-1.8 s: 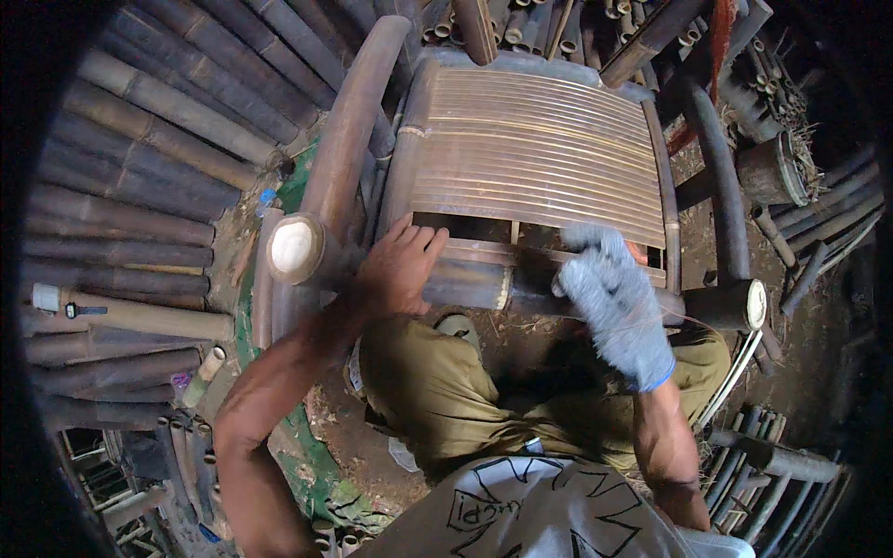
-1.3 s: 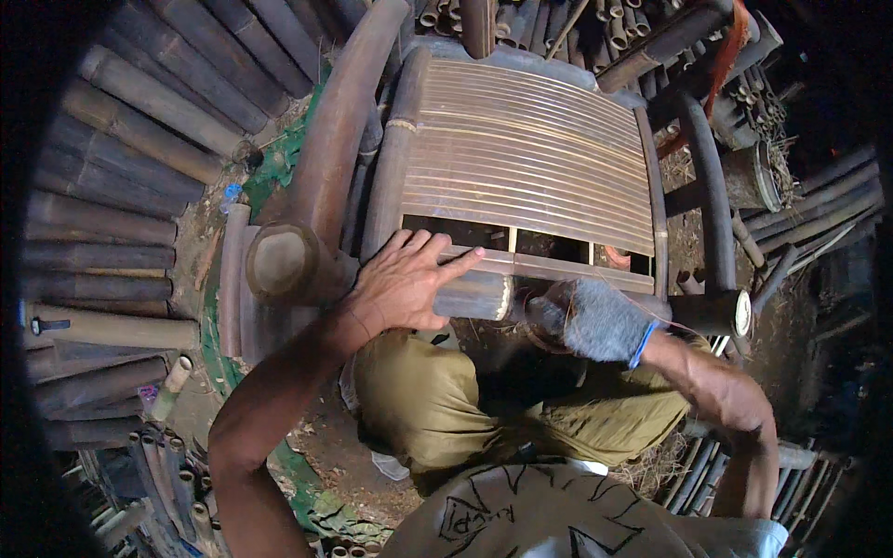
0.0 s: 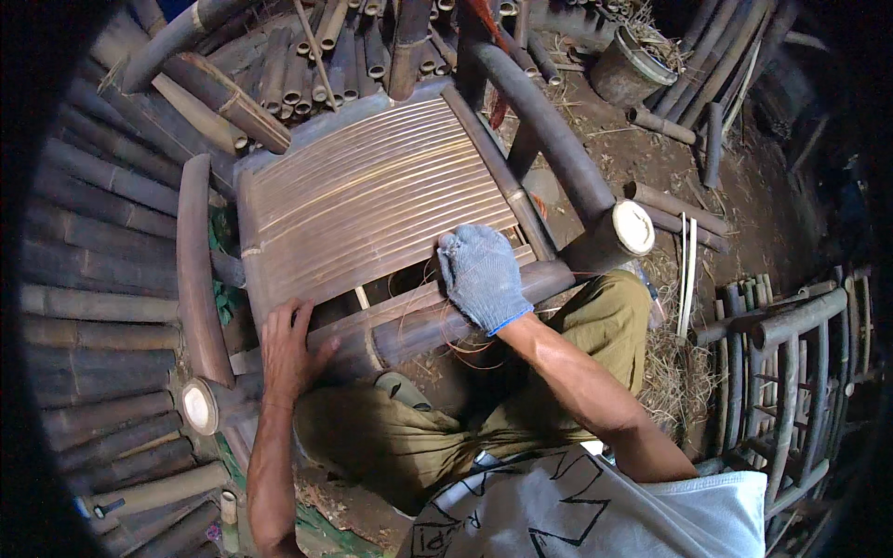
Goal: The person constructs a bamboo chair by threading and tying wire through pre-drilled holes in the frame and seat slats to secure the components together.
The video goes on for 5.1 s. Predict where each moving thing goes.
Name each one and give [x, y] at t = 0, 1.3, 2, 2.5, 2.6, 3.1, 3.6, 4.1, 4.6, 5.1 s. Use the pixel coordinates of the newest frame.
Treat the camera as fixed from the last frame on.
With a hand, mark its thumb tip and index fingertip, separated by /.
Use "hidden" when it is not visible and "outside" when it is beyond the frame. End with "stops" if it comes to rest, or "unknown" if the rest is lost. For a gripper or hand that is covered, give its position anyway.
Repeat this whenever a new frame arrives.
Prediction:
thin copper-colored wire: hidden [509, 330] [524, 358] [351, 289] [352, 286] [360, 290] [355, 294] [362, 318] [414, 305] hidden
left hand: [329, 341]/[307, 303] [359, 317]/[352, 308] [484, 374]/[482, 364] [337, 295]/[334, 306] [339, 291]/[335, 307] [362, 299]/[364, 299] [335, 297]/[341, 294] [356, 320]/[366, 327] [348, 288]/[339, 271] [398, 313]/[404, 276]
right hand: [445, 256]/[452, 250] [733, 303]/[735, 289] [538, 382]/[527, 334] [433, 254]/[438, 255] [398, 268]/[405, 268] [371, 308]/[373, 306] [420, 255]/[428, 244] [374, 336]/[372, 315] [776, 344]/[772, 332] unknown

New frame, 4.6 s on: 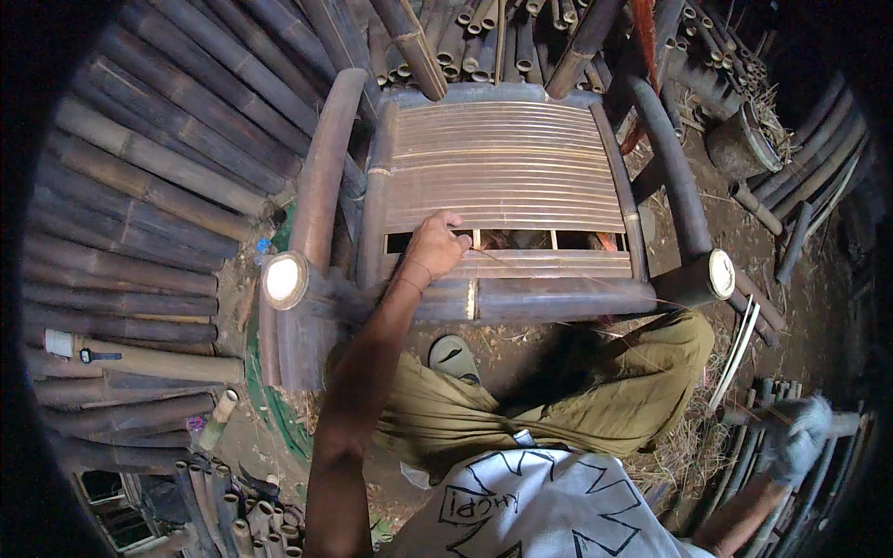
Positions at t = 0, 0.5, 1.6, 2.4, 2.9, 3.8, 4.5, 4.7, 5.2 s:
thin copper-colored wire: [530, 272] hidden [589, 404] [474, 290] hidden hidden hidden hidden hidden
thin copper-colored wire: [666, 303] [666, 303] [666, 303] [666, 303] [666, 303] [628, 332] [572, 258] [555, 248] [544, 240]
left hand: [462, 240]/[457, 224] [509, 276]/[528, 245] [662, 531]/[648, 523] [456, 325]/[460, 251] [498, 273]/[500, 239] [608, 314]/[618, 295] [539, 248]/[528, 253] stops

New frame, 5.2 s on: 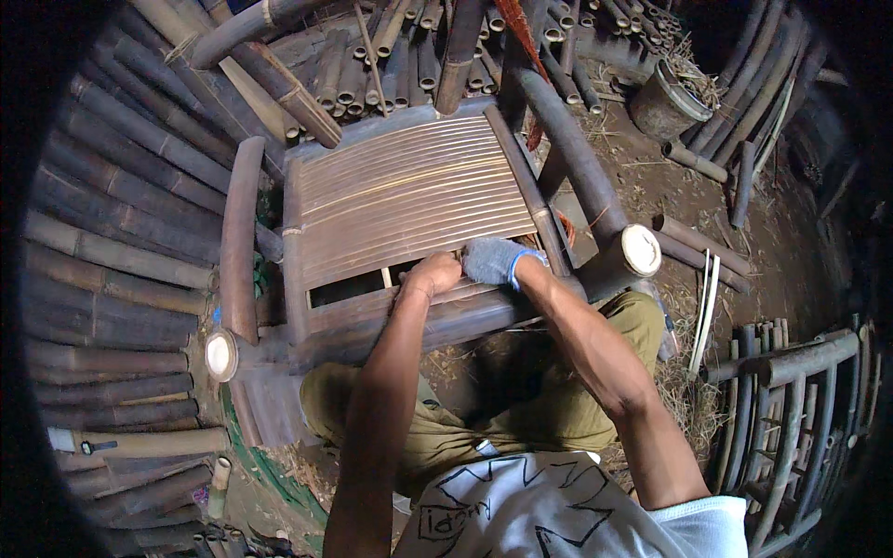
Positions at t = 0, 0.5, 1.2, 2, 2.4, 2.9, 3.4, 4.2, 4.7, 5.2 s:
thin copper-colored wire: [462, 258] [525, 250] [462, 255] [459, 263] [453, 263] [452, 267] [457, 288] [542, 291] [633, 310] [516, 353]
left hand: [452, 268]/[451, 271] [492, 258]/[498, 262] [382, 267]/[388, 268] [457, 266]/[458, 264] [447, 268]/[445, 273] [432, 266]/[434, 274] [451, 285]/[455, 295] [452, 264]/[444, 248] [544, 324]/[549, 286] [580, 445]/[578, 436]
right hand: [467, 267]/[471, 266] [550, 277]/[621, 118] [559, 225]/[566, 224] [489, 289]/[483, 278] [476, 292]/[470, 282] [529, 218]/[535, 189] [454, 290]/[455, 278] [727, 316]/[676, 309] [842, 330]/[841, 322] [703, 327]/[710, 285]

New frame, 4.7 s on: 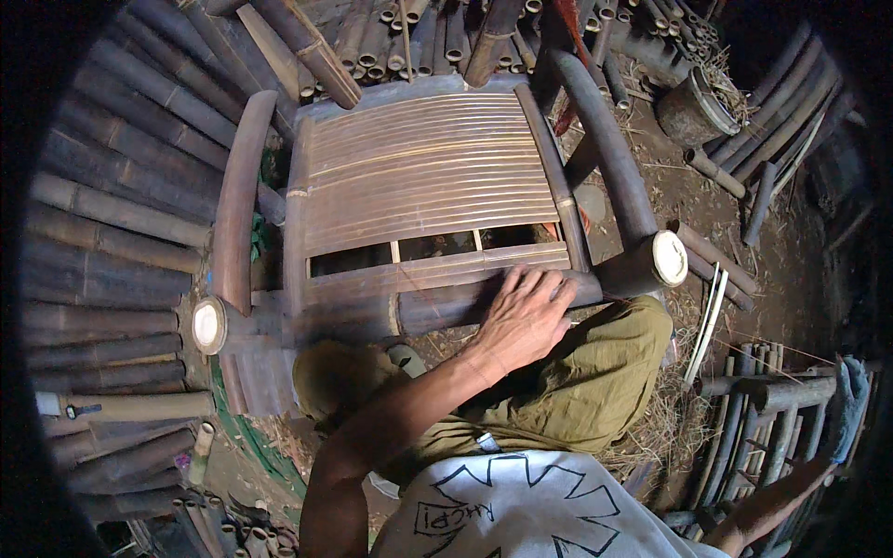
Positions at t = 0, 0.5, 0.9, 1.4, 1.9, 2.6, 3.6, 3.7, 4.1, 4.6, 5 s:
thin copper-colored wire: [656, 318] [540, 350] [555, 355] [555, 355] [496, 295] [465, 292] hidden hidden hidden hidden hidden
thin bamboo slat: [434, 230] [434, 230] [434, 230] [434, 230] [434, 230] [434, 230] [472, 238] [471, 248] [403, 256] [467, 246] [474, 246]
left hand: [563, 319]/[574, 280] [583, 448]/[582, 439] [470, 332]/[452, 247] [474, 324]/[462, 253] [482, 322]/[469, 247] [485, 323]/[475, 252] [484, 263]/[447, 234] [481, 263]/[447, 241] [482, 245]/[469, 249] [458, 245]/[446, 250] [479, 282]/[449, 238]
right hand: [844, 374]/[843, 366] [717, 345]/[731, 305] [489, 258]/[522, 248] [539, 234]/[545, 244] [503, 285]/[511, 280] [486, 299]/[499, 302] [515, 231]/[522, 231] [514, 234]/[522, 238] [529, 231]/[529, 229] [542, 249]/[542, 244] [508, 250]/[513, 251]

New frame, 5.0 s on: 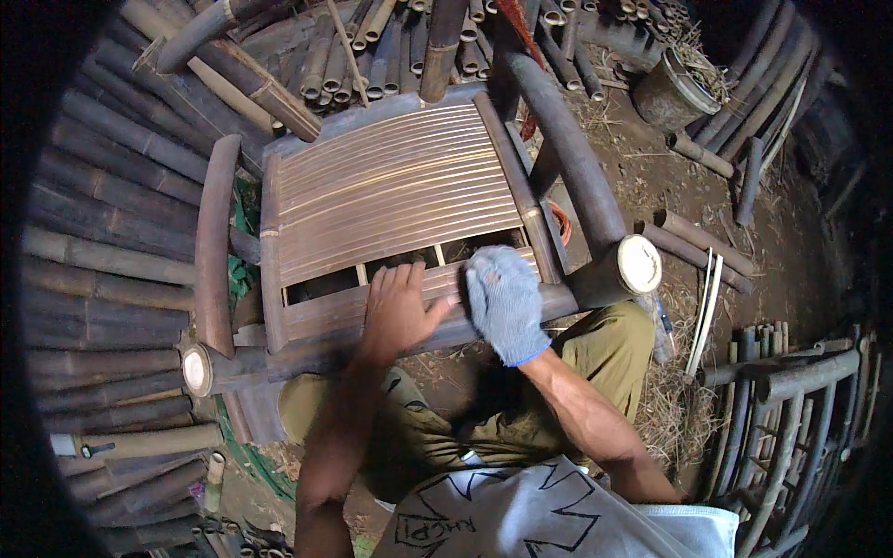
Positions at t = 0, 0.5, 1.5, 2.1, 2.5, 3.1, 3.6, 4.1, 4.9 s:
thin copper-colored wire: hidden hidden [437, 253] [450, 250] [445, 265] [439, 259] [513, 288] [681, 365] [482, 341]
thin bamboo slat: [430, 273] [429, 275] [330, 318] stops
left hand: [447, 304]/[414, 263] [460, 345]/[421, 264] [416, 264]/[415, 268] [431, 255]/[427, 254] [427, 264]/[427, 270] [436, 260]/[440, 271] [437, 247]/[434, 256] [550, 370]/[543, 360] [458, 353]/[425, 264]
right hand: [468, 272]/[475, 271] [484, 250]/[490, 253] [481, 240]/[486, 240] [455, 256]/[459, 253] [466, 276]/[467, 267] [432, 271]/[441, 267] [628, 326]/[634, 326] [832, 351]/[832, 334] [519, 249]/[533, 257]

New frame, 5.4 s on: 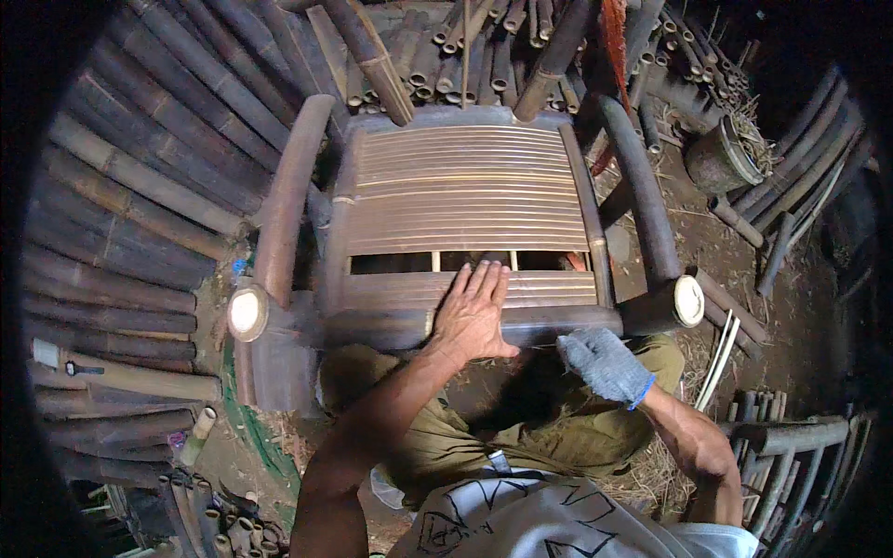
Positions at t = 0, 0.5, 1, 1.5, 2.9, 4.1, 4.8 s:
thin copper-colored wire: hidden [580, 310] [507, 323] [425, 264] [427, 282] [485, 357] hidden
left hand: [512, 352]/[500, 269] [442, 307]/[461, 295] [459, 290]/[462, 278] [412, 264]/[402, 277] [423, 280]/[429, 287] [579, 429]/[565, 422] [383, 276]/[383, 265]
right hand: [569, 341]/[569, 356] [778, 359]/[791, 349] [537, 362]/[538, 345] [502, 265]/[507, 261] [431, 294]/[435, 275] unknown

